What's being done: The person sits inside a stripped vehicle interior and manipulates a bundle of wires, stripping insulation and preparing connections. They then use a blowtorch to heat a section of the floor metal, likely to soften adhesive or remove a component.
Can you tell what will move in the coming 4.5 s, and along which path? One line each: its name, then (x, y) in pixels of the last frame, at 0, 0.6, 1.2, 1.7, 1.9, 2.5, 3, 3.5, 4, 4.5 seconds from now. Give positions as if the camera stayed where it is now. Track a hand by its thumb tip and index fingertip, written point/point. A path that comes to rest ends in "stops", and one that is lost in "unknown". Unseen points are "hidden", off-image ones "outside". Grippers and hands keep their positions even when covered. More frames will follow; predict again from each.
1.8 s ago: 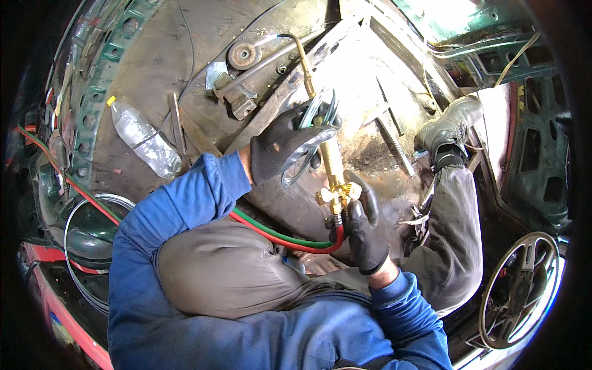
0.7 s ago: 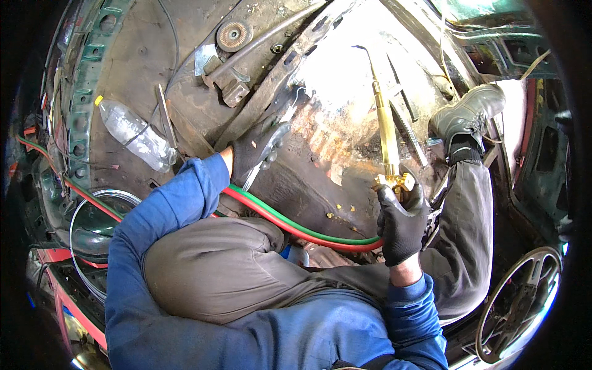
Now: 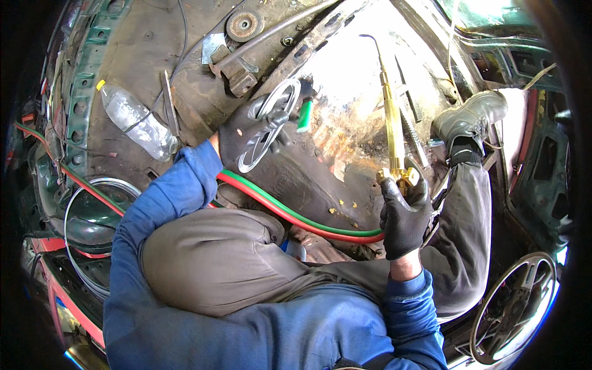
brass gas welding torch: (393, 125) (456, 136) (473, 137) (474, 135) (473, 130) (451, 125) (375, 129) (361, 125) (356, 128) (357, 128)
small coiled bundle of wire: (269, 125) (312, 91) (311, 99) (273, 67) (195, 38) (214, 67) (264, 124) (273, 131) stops
green lighter: (304, 115) (323, 112) (295, 94) (267, 78) (199, 51) (207, 52) (214, 52) stops
left hand: (285, 116)/(294, 105) (319, 108)/(324, 98) (330, 112)/(336, 111) (261, 84)/(263, 66) (200, 60)/(199, 51) (231, 39)/(230, 43) (274, 105)/(282, 103) (280, 115)/(284, 105) stops
right hand: (384, 181)/(401, 166) (431, 219)/(449, 193) (448, 235)/(461, 205) (451, 227)/(467, 199) (450, 224)/(464, 201) (432, 210)/(453, 184) (372, 189)/(390, 167) (358, 179)/(376, 159) stops

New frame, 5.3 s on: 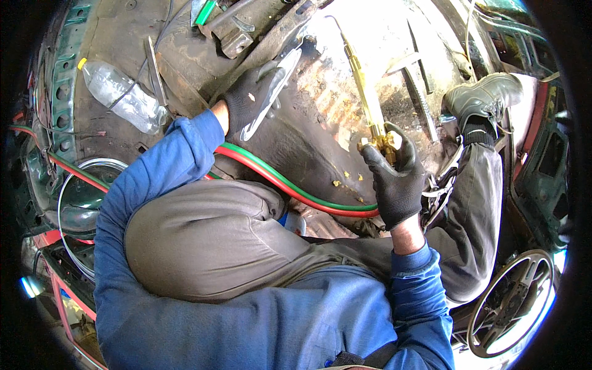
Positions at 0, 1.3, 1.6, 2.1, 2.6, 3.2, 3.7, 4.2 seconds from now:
brass gas welding torch: (367, 94) (367, 96) (367, 96) (368, 96) (369, 97) (398, 105) (448, 105) (442, 108)
right hand: (366, 149)/(383, 129) (380, 144)/(384, 130) (380, 144)/(384, 130) (381, 142)/(384, 130) (381, 145)/(385, 131) (417, 171)/(419, 156) (467, 203)/(458, 181) (461, 200)/(451, 180)

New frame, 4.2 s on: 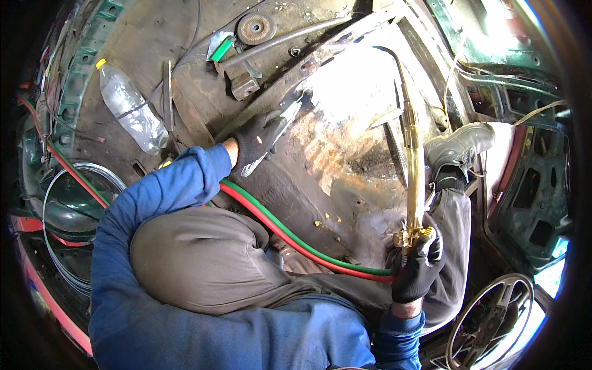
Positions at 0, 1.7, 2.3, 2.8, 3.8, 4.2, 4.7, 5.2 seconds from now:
brass gas welding torch: (414, 159) (355, 147) stops
right hand: (428, 234)/(420, 219) (368, 189)/(370, 181) stops

